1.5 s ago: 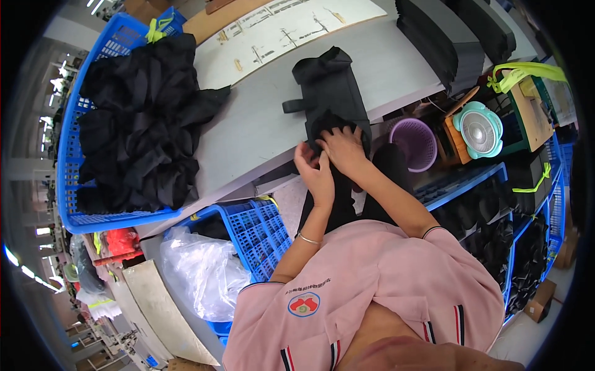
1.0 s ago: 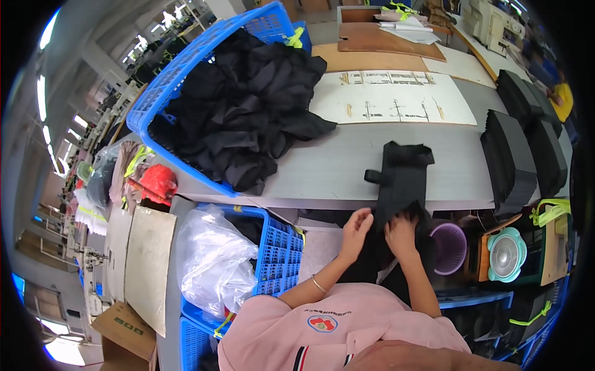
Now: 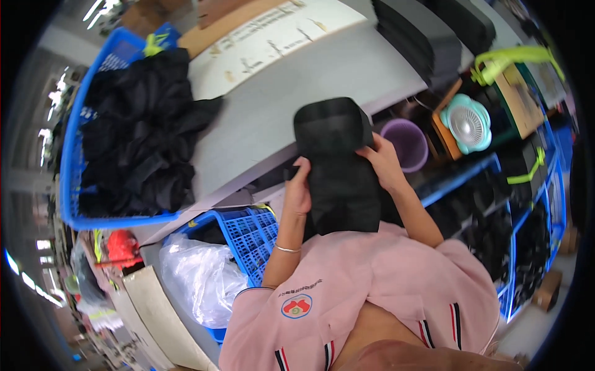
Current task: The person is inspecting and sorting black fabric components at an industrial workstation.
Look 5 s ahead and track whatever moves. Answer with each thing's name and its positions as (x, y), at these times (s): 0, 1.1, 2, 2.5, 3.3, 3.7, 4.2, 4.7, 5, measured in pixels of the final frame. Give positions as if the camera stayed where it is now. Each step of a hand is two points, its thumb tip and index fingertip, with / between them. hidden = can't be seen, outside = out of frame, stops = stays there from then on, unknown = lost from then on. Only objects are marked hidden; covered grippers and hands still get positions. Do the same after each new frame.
black fabric pouch with loop: (338, 165) (433, 191) hidden hidden hidden hidden hidden hidden hidden
black fabric pouch with loop: (197, 113) (197, 113) (197, 113) (204, 115) (310, 117) (350, 124) (367, 154) (391, 138) (385, 124)
left hand: (306, 160)/(307, 158) (349, 171)/(355, 167) (311, 163)/(311, 157) (199, 127)/(194, 114) (297, 140)/(289, 134) (365, 163)/(366, 152) (370, 190)/(370, 178) (363, 154)/(350, 133) (359, 160)/(358, 155)
right hand: (355, 151)/(350, 140) (452, 191)/(457, 188) (431, 219)/(443, 223) (433, 185)/(441, 178) (334, 134)/(331, 128) (347, 162)/(344, 147) (364, 128)/(352, 111) (372, 115)/(371, 103) (370, 103)/(370, 96)

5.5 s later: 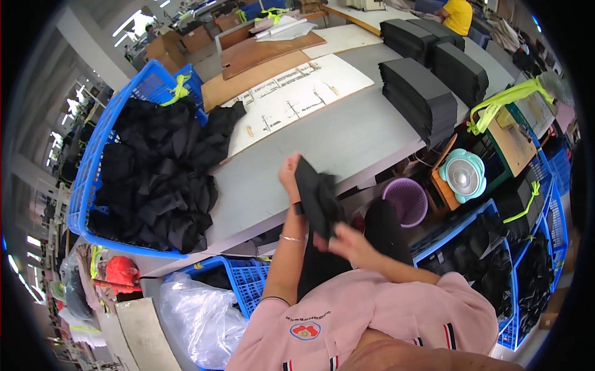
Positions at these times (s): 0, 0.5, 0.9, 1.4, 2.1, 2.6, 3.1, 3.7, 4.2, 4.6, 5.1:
black fabric pouch with loop: (318, 199) (355, 222) (343, 231) (343, 240) (366, 250) (333, 247) (313, 246) (319, 249) (303, 232) (311, 233) (312, 238)
left hand: (294, 152)/(300, 162) (356, 195)/(355, 196) (344, 206)/(344, 208) (338, 208)/(338, 211) (334, 251)/(345, 249) (344, 172)/(344, 161) (297, 189)/(298, 189) (338, 214)/(339, 191) (325, 223)/(321, 199) (326, 248)/(324, 231) (339, 229)/(335, 215)
right hand: (332, 243)/(324, 241) (364, 202)/(364, 190) (354, 211)/(354, 204) (350, 216)/(348, 209) (310, 233)/(308, 238) (305, 255)/(301, 260) (341, 228)/(353, 195) (360, 215)/(351, 217) (336, 218)/(338, 191) (342, 208)/(340, 205) (344, 212)/(345, 204)

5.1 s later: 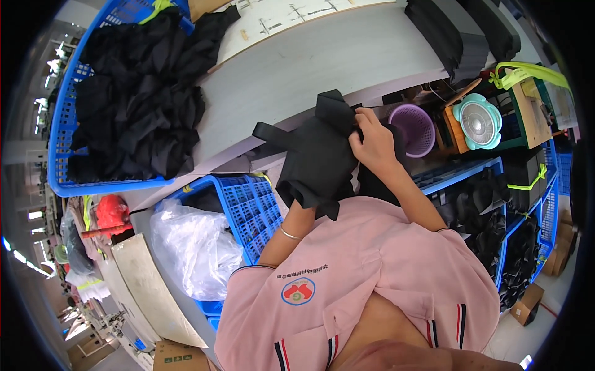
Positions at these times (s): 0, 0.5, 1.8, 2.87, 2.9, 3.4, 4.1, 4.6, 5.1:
black fabric pouch with loop: (316, 156) (300, 107) (318, 57) (323, 53) (323, 51) (328, 54) (325, 53) stops
flat dark grey insert panel: (456, 17) (456, 17) (456, 17) (456, 17) (456, 17) (456, 17) (447, 7) (393, 91) (381, 142)
left hand: (347, 148)/(344, 131) (293, 128)/(298, 118) (297, 90)/(290, 80) (306, 82)/(306, 70) (309, 79)/(310, 68) (317, 60)/(313, 58) (312, 61)/(308, 56) (375, 119)/(397, 130) (368, 122)/(388, 124)
right hand: (353, 129)/(355, 119) (377, 92)/(373, 95) (356, 75)/(358, 72) (348, 91)/(363, 94) (344, 96)/(360, 97) (409, 57)/(416, 53) (446, 36)/(449, 35) (389, 135)/(394, 132) (398, 169)/(397, 170)

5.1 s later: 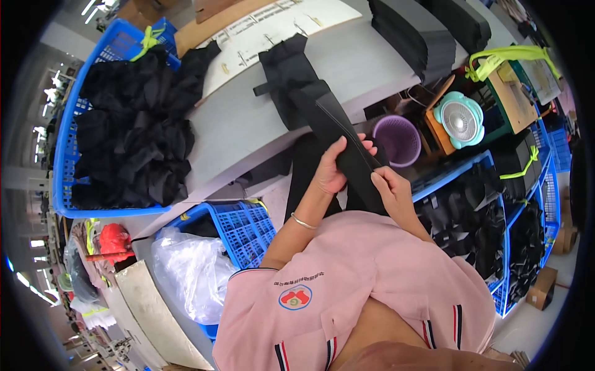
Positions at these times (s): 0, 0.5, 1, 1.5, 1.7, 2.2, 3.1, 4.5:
black fabric pouch with loop: (292, 82) (292, 82) (292, 72) (293, 82) (309, 98) (330, 100) (334, 108) (313, 94)
flat dark grey insert panel: (351, 153) (333, 149) (329, 128) hidden hidden hidden hidden hidden
left hand: (341, 137)/(361, 136) (342, 150)/(351, 144) (283, 113)/(284, 97) (319, 133)/(331, 118) (336, 153)/(355, 136) (335, 153)/(308, 119) (326, 146)/(329, 118) (303, 141)/(301, 128)
right hand: (376, 178)/(376, 179) (360, 175)/(359, 159) (351, 150)/(349, 134) (338, 133)/(333, 126) (328, 139)/(326, 134) (352, 111)/(341, 109) (357, 117)/(345, 115) (327, 123)/(323, 117)

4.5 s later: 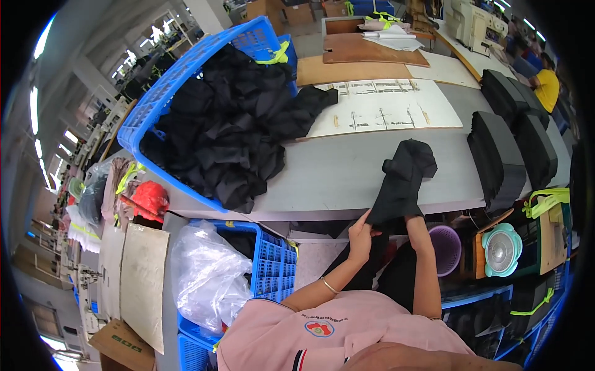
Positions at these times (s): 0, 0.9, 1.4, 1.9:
black fabric pouch with loop: (402, 185) (400, 170) stops
left hand: (372, 220)/(375, 207) (388, 216)/(395, 219) (374, 198)/(369, 191) (416, 206)/(423, 203)
right hand: (397, 214)/(396, 206) (381, 197)/(383, 195) (378, 202)/(382, 190) (373, 205)/(373, 194)

